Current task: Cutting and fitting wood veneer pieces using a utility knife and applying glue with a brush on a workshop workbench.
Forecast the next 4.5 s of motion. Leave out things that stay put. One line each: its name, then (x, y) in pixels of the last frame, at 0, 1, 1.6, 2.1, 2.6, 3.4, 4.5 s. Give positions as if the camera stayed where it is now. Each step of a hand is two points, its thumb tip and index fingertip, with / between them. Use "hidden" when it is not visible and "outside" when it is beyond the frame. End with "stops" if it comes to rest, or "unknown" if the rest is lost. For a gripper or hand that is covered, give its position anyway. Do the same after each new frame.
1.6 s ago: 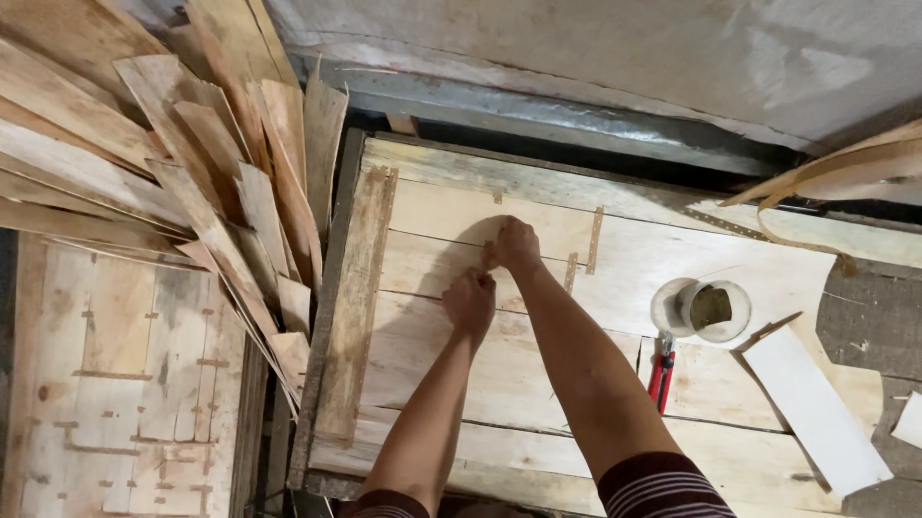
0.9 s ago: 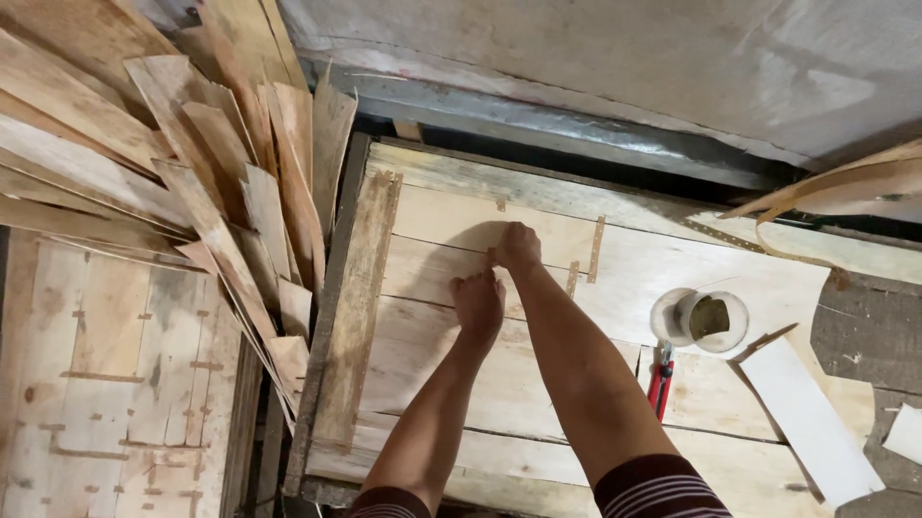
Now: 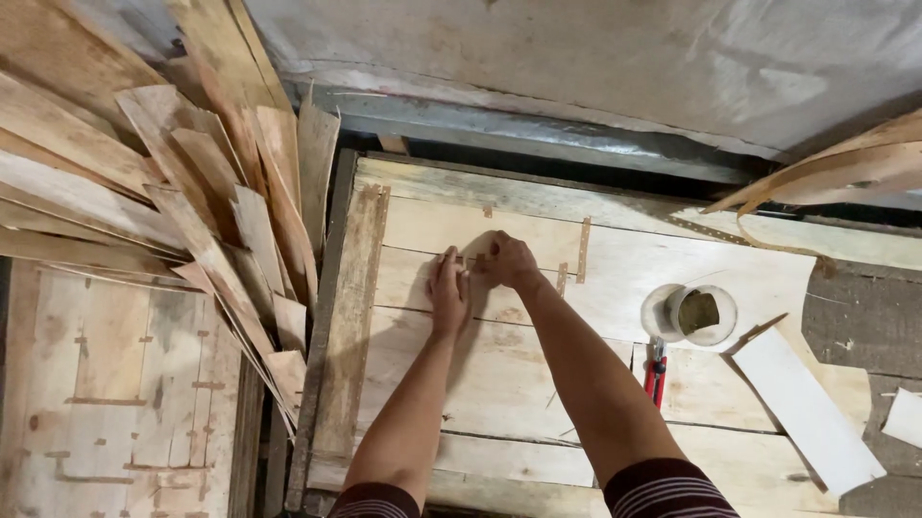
short brown paper tape strip: (480, 263) (479, 263) (487, 299) (543, 353) (615, 359) (708, 317) (695, 306)
left hand: (467, 271)/(454, 248) (463, 275)/(453, 250) (483, 312)/(481, 302) (537, 357)/(532, 359) (611, 362)/(608, 365) (692, 316)/(684, 323) (683, 308)/(672, 294)
right hand: (477, 265)/(497, 249) (476, 259)/(491, 248) (500, 292)/(495, 285) (555, 354)/(552, 354) (637, 362)/(635, 356) (714, 319)/(743, 302) (696, 306)/(716, 303)

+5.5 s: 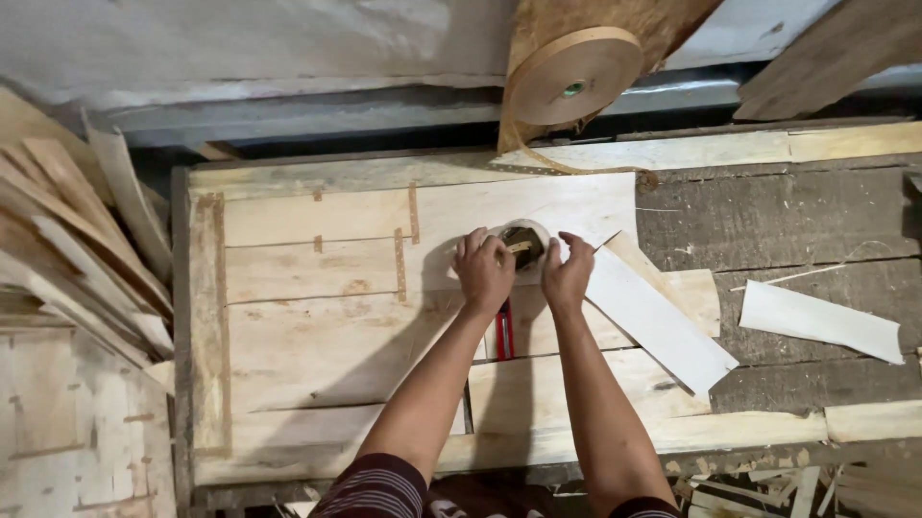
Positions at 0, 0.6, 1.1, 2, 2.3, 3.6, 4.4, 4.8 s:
short brown paper tape strip: (519, 248) (396, 322) (352, 336) (349, 299) (353, 299) (360, 302) (346, 309) (351, 308)
left hand: (506, 252)/(501, 252) (389, 330)/(387, 332) (343, 343)/(344, 348) (345, 307)/(351, 313) (349, 307)/(353, 313) (360, 313)/(363, 318) (348, 311)/(350, 318) (347, 313)/(353, 313)
right hand: (550, 242)/(559, 237) (401, 318)/(411, 306) (370, 334)/(376, 327) (348, 291)/(358, 292) (352, 292)/(361, 289) (358, 300)/(366, 296) (353, 298)/(355, 295) (354, 292)/(359, 290)

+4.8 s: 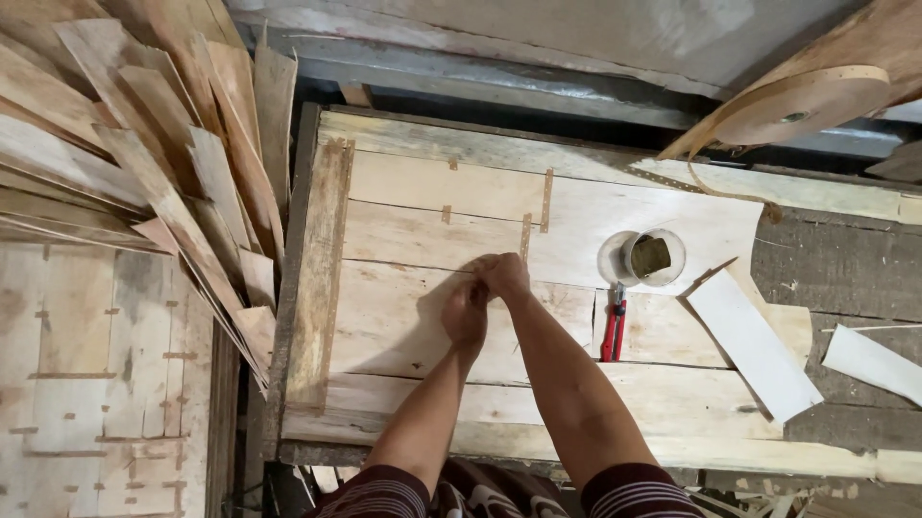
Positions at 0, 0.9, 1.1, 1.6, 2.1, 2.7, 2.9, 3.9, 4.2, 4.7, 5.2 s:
short brown paper tape strip: (477, 279) (481, 271) (480, 273) (484, 276) (466, 287) (463, 290) (485, 267) (401, 256) stops
left hand: (483, 284)/(483, 284) (465, 289)/(460, 284) (462, 290)/(455, 281) (460, 292)/(455, 284) (458, 291)/(461, 294) (456, 290)/(460, 290) (435, 289)/(434, 284) (405, 286)/(381, 248) stops
right hand: (478, 263)/(479, 262) (485, 268)/(486, 269) (484, 268)/(485, 269) (482, 277)/(492, 266) (471, 284)/(469, 290) (465, 287)/(465, 289) (484, 268)/(482, 270) (408, 256)/(410, 249) (399, 255)/(396, 252) (401, 254)/(406, 245) (401, 254)/(406, 243)

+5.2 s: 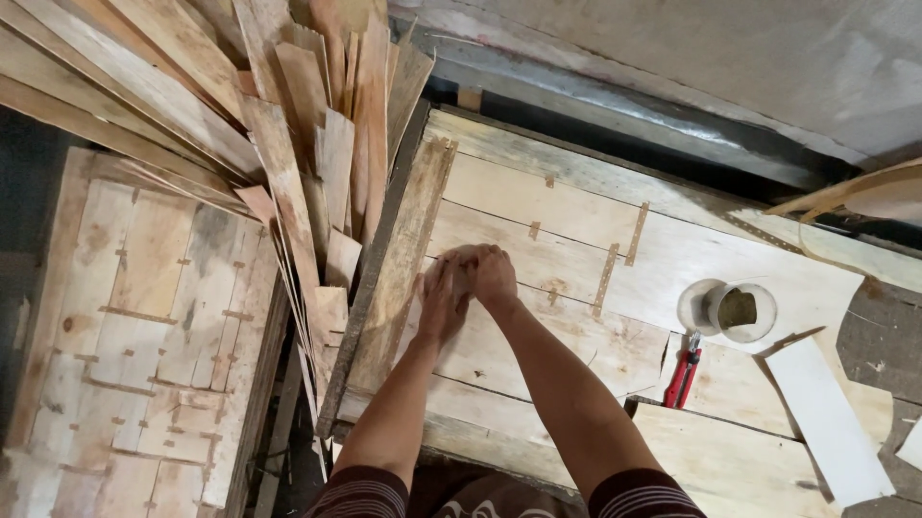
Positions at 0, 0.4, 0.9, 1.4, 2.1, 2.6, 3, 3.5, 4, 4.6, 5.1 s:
left hand: (469, 293)/(455, 255) (467, 292)/(456, 255) (466, 295)/(452, 255) (467, 296)/(454, 254) (467, 293)/(461, 259) (466, 296)/(461, 262) (465, 293)/(462, 261) (471, 294)/(465, 263) (469, 292)/(462, 259) (459, 292)/(412, 255) (458, 291)/(415, 252)
right hand: (469, 262)/(475, 252) (472, 258)/(481, 249) (473, 259)/(483, 254) (466, 270)/(483, 254) (484, 252)/(490, 245) (481, 252)/(490, 249) (480, 252)/(487, 246) (485, 252)/(490, 248) (483, 260)/(486, 254) (493, 261)/(493, 251) (491, 263)/(492, 253)

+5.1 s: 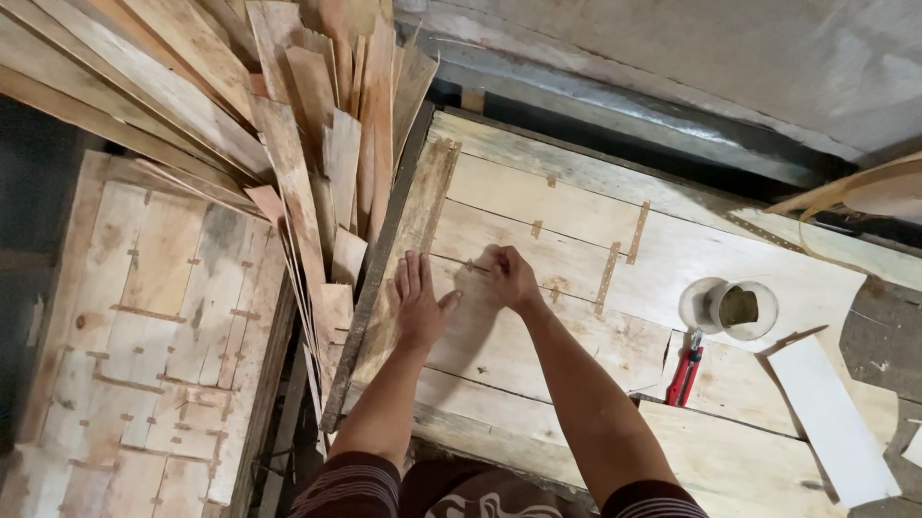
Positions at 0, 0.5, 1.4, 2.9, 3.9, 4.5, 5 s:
right hand: (495, 265)/(496, 254) (494, 265)/(497, 255) (495, 262)/(497, 257) (539, 311)/(538, 285) (527, 327)/(558, 297) (570, 277)/(585, 259) (523, 248)/(549, 216)

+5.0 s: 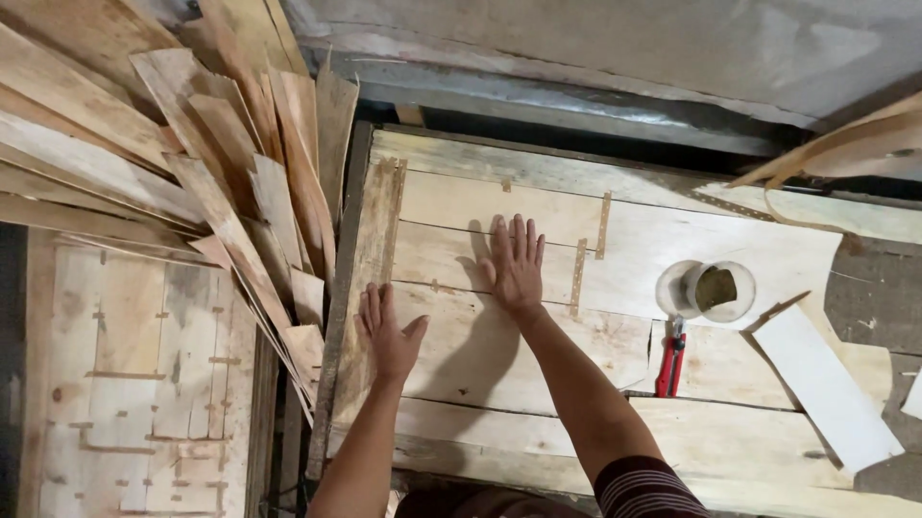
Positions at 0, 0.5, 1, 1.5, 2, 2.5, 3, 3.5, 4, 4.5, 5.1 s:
left hand: (428, 319)/(385, 284) (444, 267)/(422, 236) (454, 250)/(432, 217) (453, 251)/(432, 216) (452, 249)/(441, 218) stops
right hand: (481, 257)/(504, 220) (480, 260)/(499, 224) (483, 259)/(500, 223) (556, 241)/(572, 215) (476, 259)/(499, 221) (477, 218)/(499, 181) (522, 211)/(530, 168) (507, 215)/(514, 172) (539, 210)/(559, 179) (549, 235)/(594, 199) (532, 260)/(564, 224)

